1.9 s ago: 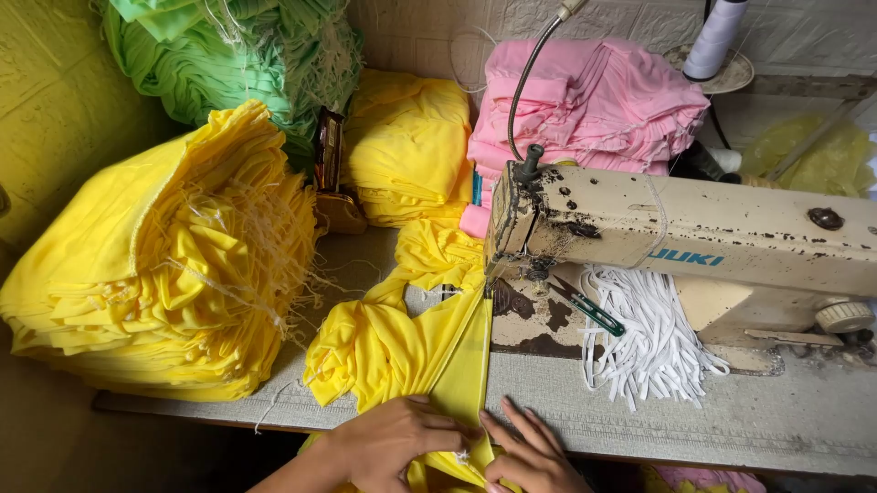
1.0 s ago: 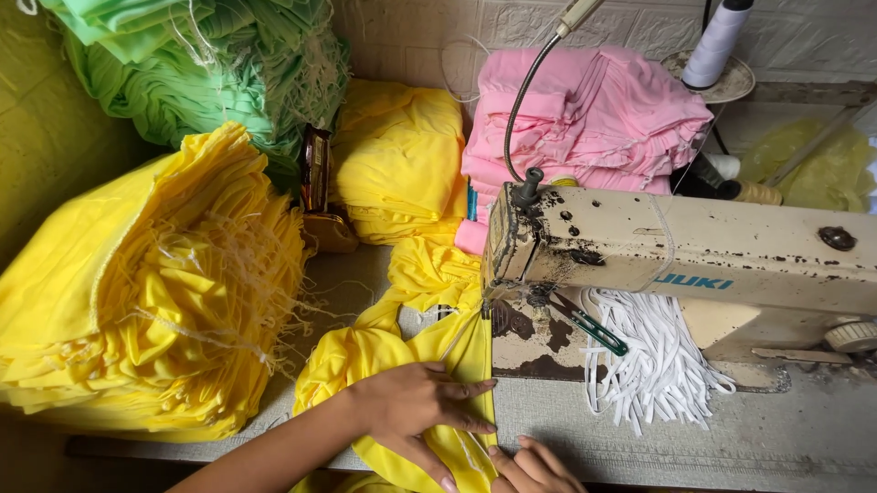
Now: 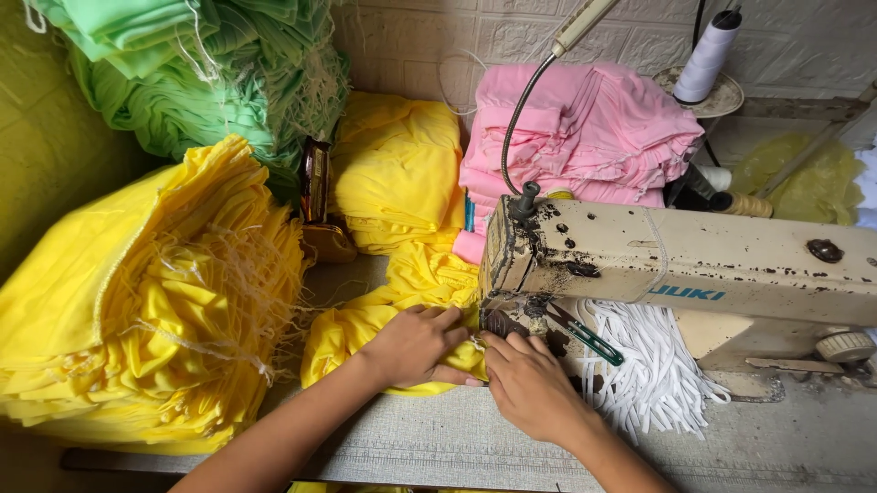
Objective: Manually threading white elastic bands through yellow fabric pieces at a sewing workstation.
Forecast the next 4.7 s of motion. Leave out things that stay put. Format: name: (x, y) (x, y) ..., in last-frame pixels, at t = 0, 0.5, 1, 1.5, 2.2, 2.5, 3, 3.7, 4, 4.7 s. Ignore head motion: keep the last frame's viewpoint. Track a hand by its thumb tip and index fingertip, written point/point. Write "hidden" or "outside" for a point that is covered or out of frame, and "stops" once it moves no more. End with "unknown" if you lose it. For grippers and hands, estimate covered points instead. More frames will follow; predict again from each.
yellow fabric piece: (397, 342) (410, 383) (434, 402) (445, 398) (447, 392) (444, 393) (424, 386) (437, 385) (432, 392) (437, 382)
white elastic band: (474, 342) (484, 361) (495, 382) (496, 376) (496, 378) (494, 379) hidden hidden hidden (475, 352)
left hand: (475, 386)/(465, 333) (491, 483)/(447, 431) outside/(486, 464) (488, 338)/(479, 307) (473, 333)/(462, 328) (442, 338)/(446, 302) (490, 432)/(444, 427) (400, 299)/(407, 303) (494, 369)/(483, 348) (452, 399)/(441, 403)
right hand: (489, 372)/(485, 366) outside outside outside outside outside outside outside outside outside

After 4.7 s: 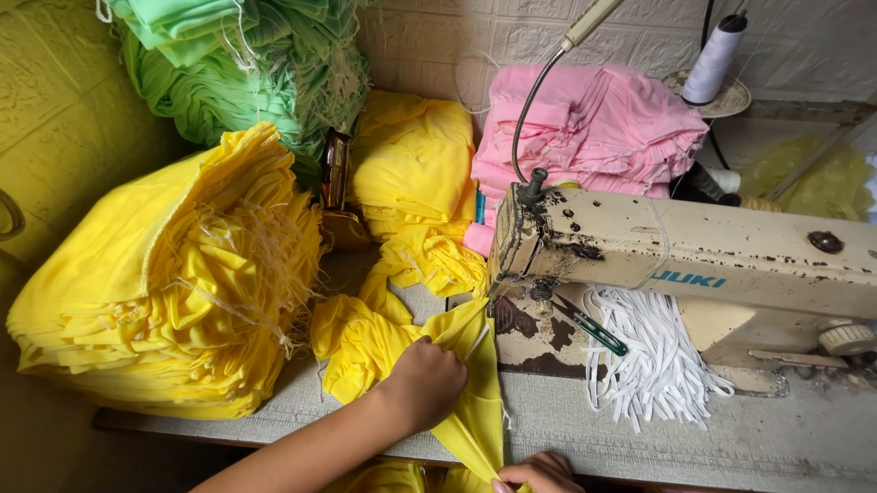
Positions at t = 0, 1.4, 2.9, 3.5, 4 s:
yellow fabric piece: (438, 370) (424, 399) (420, 347) (413, 312) (400, 321)
white elastic band: (477, 342) (486, 413) hidden hidden (471, 321)
left hand: (452, 384)/(442, 388) outside (457, 450)/(491, 392) (475, 358)/(479, 320) (499, 376)/(436, 343)
right hand: (500, 485)/outside outside (500, 453)/(505, 461) (493, 371)/(487, 364) (498, 370)/(493, 368)

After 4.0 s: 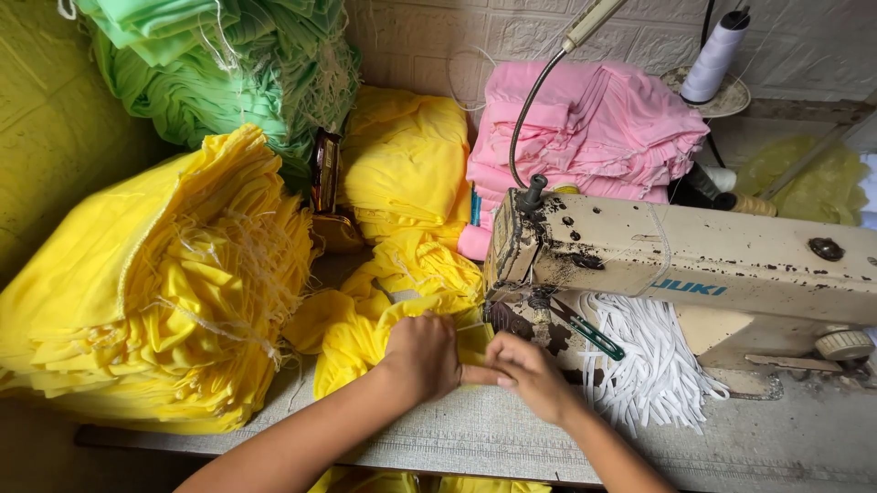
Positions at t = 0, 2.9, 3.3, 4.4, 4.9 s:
yellow fabric piece: (397, 329) (438, 398) (429, 347) (419, 354) (417, 348)
left hand: (499, 386)/(434, 351) outside/(489, 466) (452, 465)/(492, 392) (483, 472)/(514, 407) (458, 487)/(495, 417)

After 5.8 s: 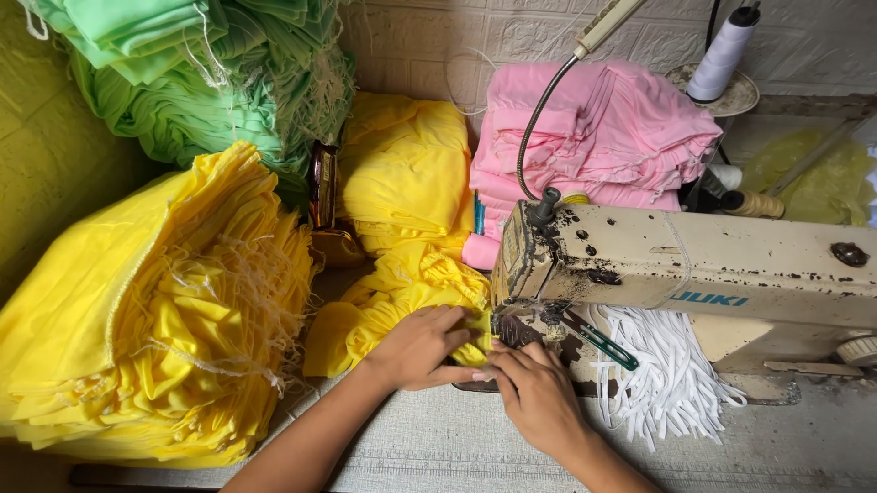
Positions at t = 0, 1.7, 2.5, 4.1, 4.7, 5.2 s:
yellow fabric piece: (408, 304) (398, 319) stops
yellow fabric piece: hidden outside outside outside (516, 467) (508, 420)
left hand: (480, 380)/(476, 338) outside (358, 375)/(364, 418) outside (490, 368)/(480, 372) (491, 331)/(476, 333)
right hand: (494, 376)/(485, 356) outside outside outside (537, 380)/(515, 370) (531, 346)/(510, 326)

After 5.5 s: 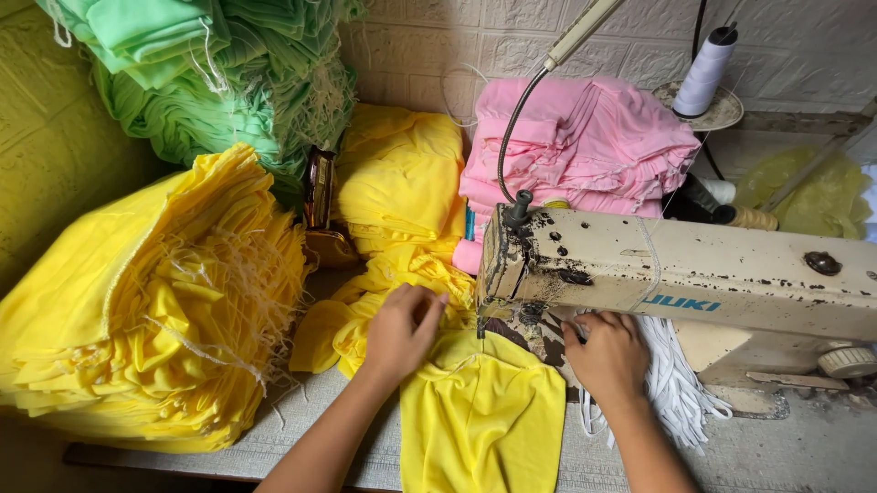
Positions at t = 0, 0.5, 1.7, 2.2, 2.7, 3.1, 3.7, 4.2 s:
white elastic band: hidden (519, 344) (505, 367) (491, 334) (500, 335) (474, 402) (488, 396) (483, 385)
left hand: (447, 299)/(437, 310) (459, 333)/(466, 339) (437, 322)/(420, 343) (373, 277)/(371, 298) (382, 282)/(390, 279) (461, 339)/(462, 356) (479, 372)/(483, 379) (478, 367)/(482, 378)
right hand: (566, 327)/(576, 321) (546, 367)/(533, 354) (583, 420)/(578, 400) (643, 408)/(639, 395) (647, 385)/(641, 380) (519, 402)/(513, 389) (495, 381)/(490, 364) (497, 378)/(495, 377)

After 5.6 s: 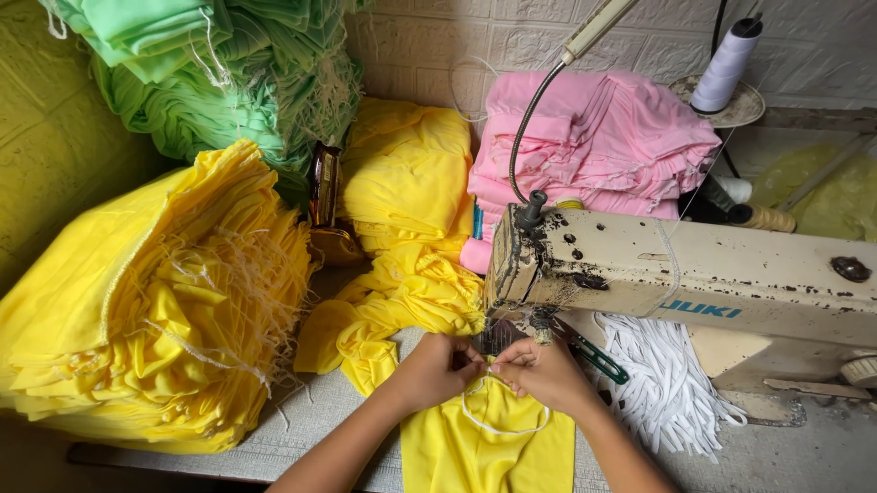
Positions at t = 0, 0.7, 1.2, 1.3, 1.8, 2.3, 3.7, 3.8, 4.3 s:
yellow fabric piece: (488, 431) (488, 434) (487, 440) (487, 439) (486, 425) (487, 414) (489, 409) (491, 407) (493, 400)
white elastic band: (502, 422) (499, 421) (496, 421) (494, 420) (491, 381) (492, 373) (533, 360) stops
left hand: (482, 366)/(483, 372) (481, 371)/(491, 357) (484, 370)/(481, 362) (475, 371)/(478, 364) (471, 352)/(479, 346) (470, 341)/(478, 338) (543, 388)/(500, 327) stops
right hand: (495, 368)/(496, 369) (497, 366)/(499, 368) (494, 368)/(494, 364) (495, 371)/(490, 367) (529, 372)/(498, 347) (531, 369)/(501, 338) (782, 411)/(793, 375) (779, 419)/(791, 376) (781, 435)/(786, 380)

